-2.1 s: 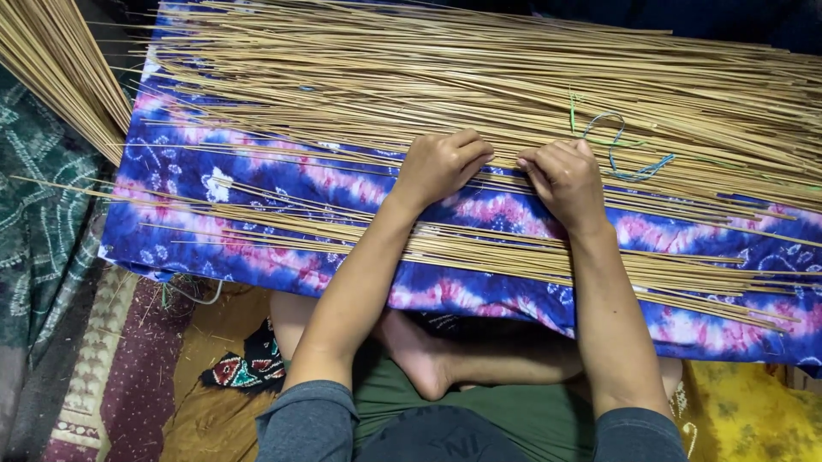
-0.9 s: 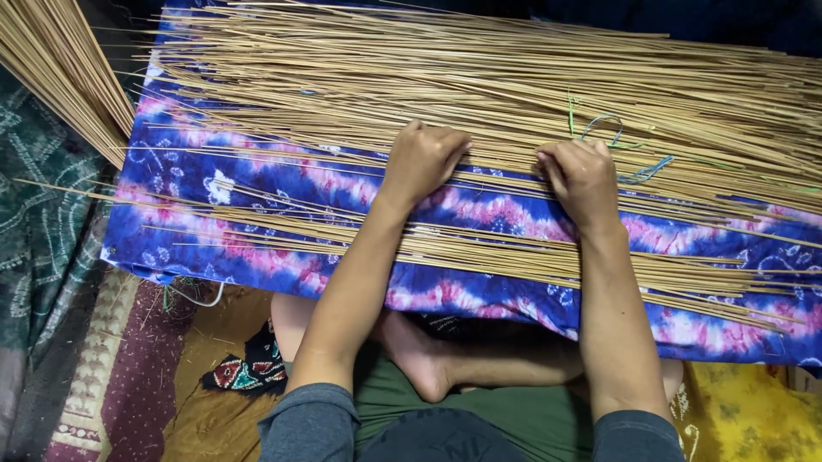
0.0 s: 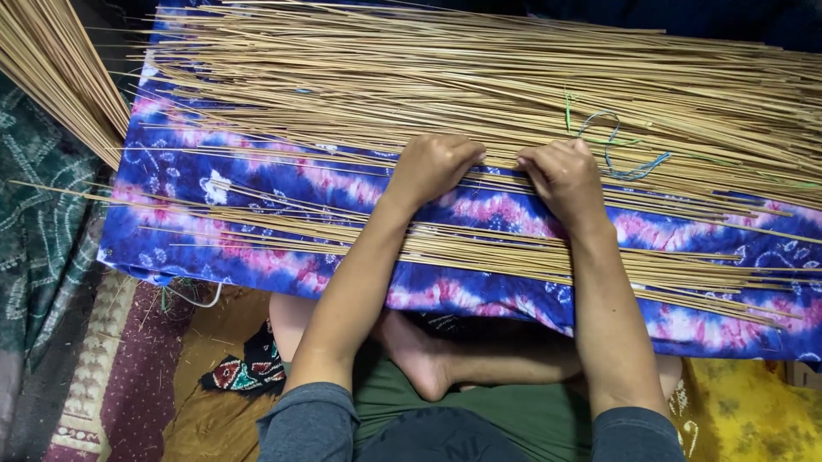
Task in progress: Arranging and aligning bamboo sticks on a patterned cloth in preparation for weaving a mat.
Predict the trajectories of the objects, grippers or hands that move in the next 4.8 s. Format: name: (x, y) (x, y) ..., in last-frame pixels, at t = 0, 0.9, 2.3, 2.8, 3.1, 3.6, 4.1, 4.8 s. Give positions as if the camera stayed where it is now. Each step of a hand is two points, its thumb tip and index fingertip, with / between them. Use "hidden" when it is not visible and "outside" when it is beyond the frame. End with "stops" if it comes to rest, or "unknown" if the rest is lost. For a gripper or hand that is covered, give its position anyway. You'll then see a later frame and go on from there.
left hand: (473, 154)/(477, 153) (467, 149)/(473, 148) (471, 151)/(475, 151) (472, 151)/(475, 150) (476, 153)/(477, 152) (481, 157)/(482, 156) (475, 159)/(474, 157) (374, 231)/(370, 210)
right hand: (525, 160)/(523, 160) (539, 153)/(540, 154) (529, 156)/(531, 156) (533, 155)/(534, 155) (531, 156)/(529, 155) (518, 158)/(519, 160) (517, 160)/(515, 160) (658, 253)/(665, 238)

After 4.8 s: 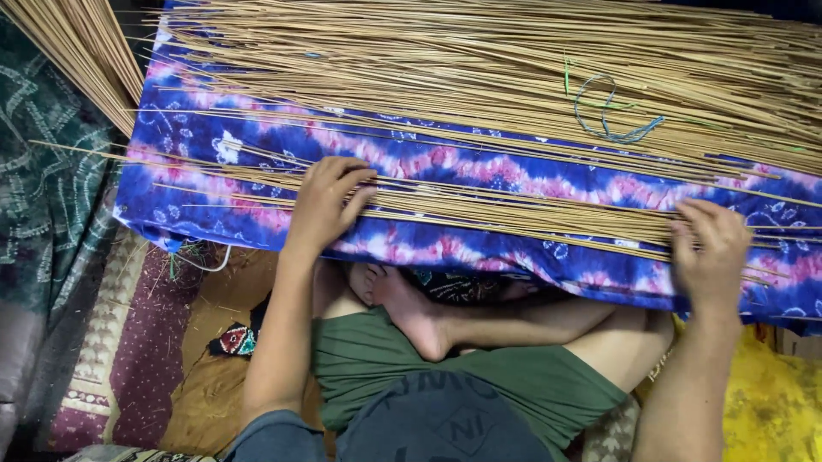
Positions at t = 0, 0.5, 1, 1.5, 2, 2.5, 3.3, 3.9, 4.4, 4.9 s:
left hand: (377, 195)/(373, 175) (397, 214)/(392, 189) (465, 118)/(466, 114) (477, 119)/(478, 115) (477, 103)/(477, 102) (482, 97)/(479, 93) (514, 116)/(536, 103) (494, 125)/(495, 120) (482, 117)/(482, 115) (479, 112)/(473, 111)
right hand: (664, 223)/(672, 208) (573, 239)/(582, 217) (534, 135)/(536, 130) (528, 127)/(536, 122) (539, 112)/(545, 115) (544, 120)/(542, 115) (573, 106)/(569, 107) (519, 128)/(518, 129) (534, 122)/(533, 123) (544, 114)/(542, 117)

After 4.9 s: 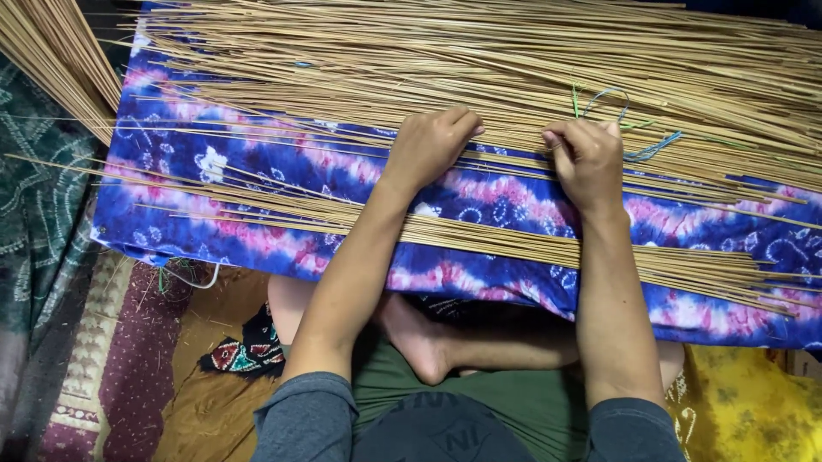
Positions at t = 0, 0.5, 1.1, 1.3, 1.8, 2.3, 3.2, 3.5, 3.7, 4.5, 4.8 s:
right hand: (544, 133)/(541, 136) (531, 136)/(532, 137) (540, 133)/(539, 135) (542, 132)/(541, 134) (538, 136)/(538, 136) (534, 140)/(533, 140) (548, 134)/(547, 134) (544, 137)/(543, 138) (529, 142)/(527, 142) stops

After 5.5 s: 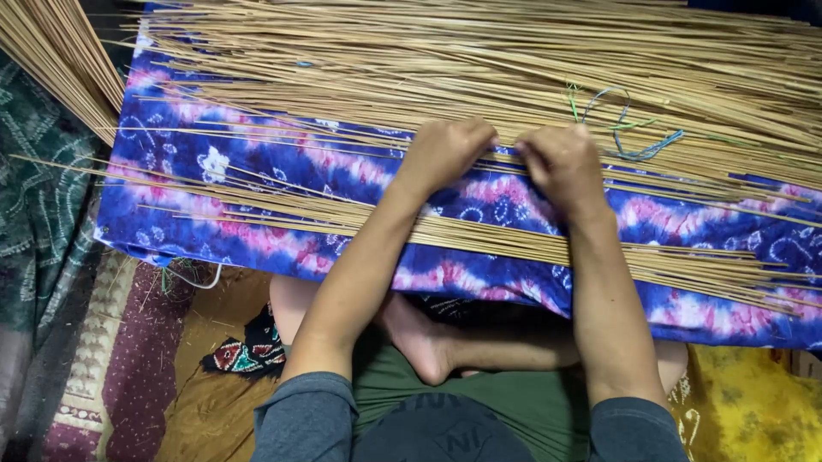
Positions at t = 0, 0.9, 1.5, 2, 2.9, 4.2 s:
left hand: (489, 143)/(488, 138) (475, 139)/(474, 138) (486, 144)/(483, 144) (480, 141)/(479, 141) (489, 145)/(488, 143) (466, 121)/(473, 117)
right hand: (522, 146)/(520, 147) (533, 145)/(531, 144) (524, 148)/(523, 148) (527, 146)/(529, 146) (521, 150)/(520, 149) (541, 142)/(542, 141)

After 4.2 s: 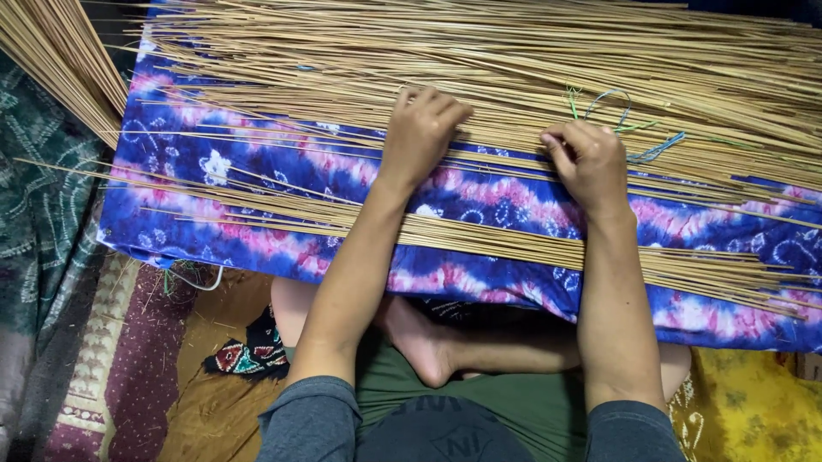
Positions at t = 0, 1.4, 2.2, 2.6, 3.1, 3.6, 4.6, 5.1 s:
left hand: (466, 119)/(474, 115) (476, 132)/(480, 131) (477, 132)/(478, 130) (480, 137)/(481, 135) (469, 129)/(471, 129) (475, 133)/(475, 132) (482, 132)/(471, 128) (377, 206)/(377, 187)
right hand: (542, 141)/(543, 139) (538, 139)/(537, 136) (533, 135)/(539, 134) (523, 141)/(526, 139) (542, 137)/(546, 136) (534, 137)/(535, 136) (560, 139)/(552, 134) (658, 256)/(661, 235)

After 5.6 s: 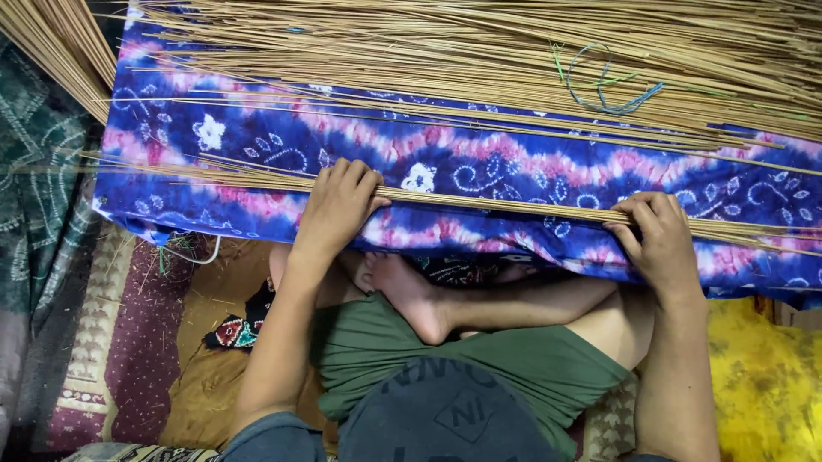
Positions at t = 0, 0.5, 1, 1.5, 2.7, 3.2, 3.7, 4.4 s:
small bundle of bamboo sticks: (465, 201) (461, 207) (458, 184) (801, 82) (553, 89) (565, 106) (553, 22) (444, 175)
left hand: (388, 198)/(374, 179) (386, 201)/(375, 189) (364, 167)/(359, 158) (430, 165)/(420, 154) (536, 170)/(526, 178) (537, 176)/(528, 189) (529, 244)/(537, 212) (401, 180)/(397, 159)
right hand: (607, 223)/(619, 207) (616, 228)/(617, 207) (619, 217)/(618, 193) (800, 28)/(760, 64) (526, 62)/(528, 80) (562, 65)/(544, 58) (562, 136)/(537, 130) (566, 192)/(595, 186)

